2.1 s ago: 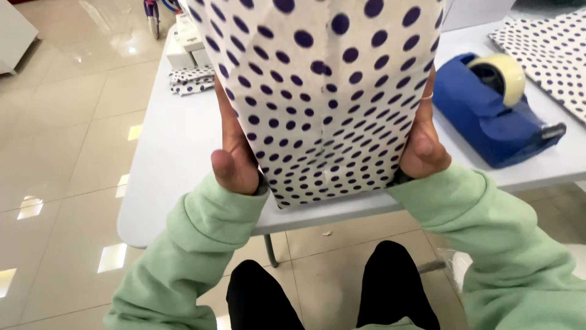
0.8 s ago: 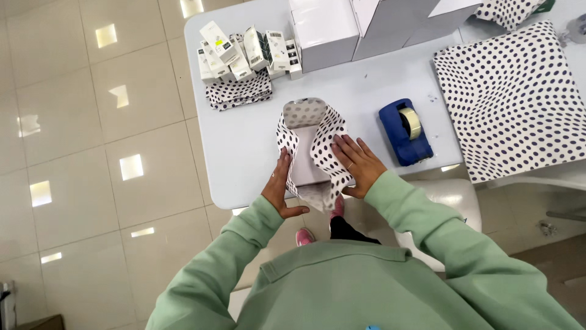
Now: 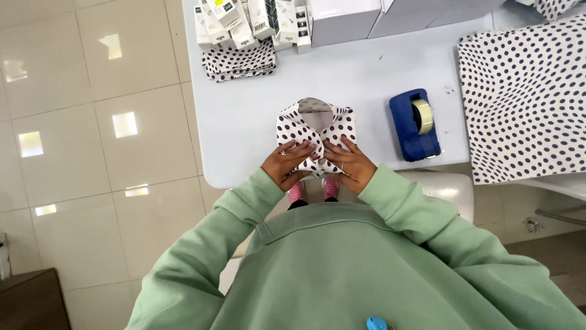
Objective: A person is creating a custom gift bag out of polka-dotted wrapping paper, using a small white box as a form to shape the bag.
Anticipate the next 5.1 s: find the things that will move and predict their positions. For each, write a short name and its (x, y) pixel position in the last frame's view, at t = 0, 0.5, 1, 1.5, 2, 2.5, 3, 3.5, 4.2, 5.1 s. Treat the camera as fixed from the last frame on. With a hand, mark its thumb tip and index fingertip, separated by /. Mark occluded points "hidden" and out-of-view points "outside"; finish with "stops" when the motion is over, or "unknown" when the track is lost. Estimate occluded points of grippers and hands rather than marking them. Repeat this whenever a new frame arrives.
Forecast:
white box wrapped in polka-dot paper: (316, 138) (312, 143) (311, 149) (312, 151) (315, 149) (316, 139) stops
left hand: (312, 174)/(317, 155) (296, 210)/(298, 157) (307, 209)/(309, 159) (301, 192)/(314, 167) (310, 190)/(321, 176) (315, 174)/(313, 165) (324, 187)/(321, 168) (320, 179)/(330, 161) (312, 166)/(324, 160) (306, 181)/(295, 140)
right hand: (326, 178)/(320, 163) (343, 160)/(332, 154) (321, 161)/(316, 142) (333, 161)/(319, 141) (329, 184)/(322, 173) (323, 172)/(327, 146) (319, 152)/(322, 152) (307, 135)/(315, 73) (316, 146)/(303, 139) (317, 176)/(303, 147)

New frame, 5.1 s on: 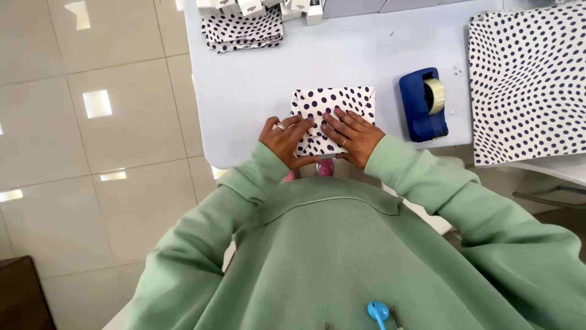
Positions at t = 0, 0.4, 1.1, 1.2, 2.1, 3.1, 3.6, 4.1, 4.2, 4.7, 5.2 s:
white box wrapped in polka-dot paper: (333, 121) (335, 122) (335, 115) (337, 114) (363, 106) (362, 109) (361, 107) (359, 109) (359, 110) (358, 113) (352, 112)
piece of clear tape: hidden hidden hidden hidden (424, 137) (416, 147) (405, 166) (371, 131) (356, 124) (359, 129) hidden
left hand: (323, 163)/(313, 120) (297, 113)/(301, 101) (331, 152)/(334, 134) (331, 151)/(334, 133) (359, 144)/(361, 125) (358, 145)/(361, 127) (358, 141)/(358, 123) (359, 147)/(349, 112) (361, 151)/(349, 116) (348, 158)/(354, 130) (327, 116)/(312, 105)
right hand: (331, 158)/(320, 127) (332, 156)/(320, 129) (357, 158)/(365, 145) (397, 144)/(404, 140) (425, 146)/(426, 137) (420, 144)/(419, 144) (404, 165)/(404, 164) (368, 128)/(362, 103) (359, 127)/(351, 102) (360, 129)/(366, 108) (382, 96)/(380, 88)

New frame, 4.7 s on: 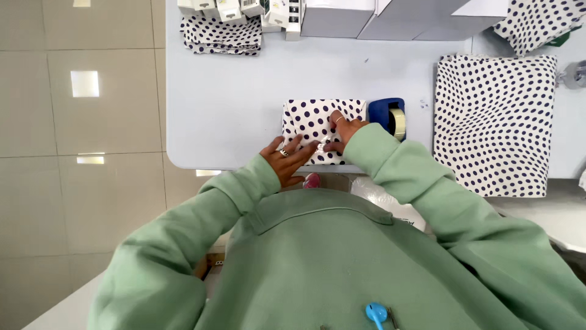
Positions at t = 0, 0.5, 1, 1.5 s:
white box wrapped in polka-dot paper: (323, 131) (321, 129) (310, 145) (313, 141)
left hand: (308, 173)/(316, 147) (293, 130)/(283, 117) (272, 159)/(270, 152) (305, 163)/(278, 148)
right hand: (325, 148)/(333, 128) (350, 118)/(352, 110) (347, 161)/(345, 155) (331, 169)/(348, 149)

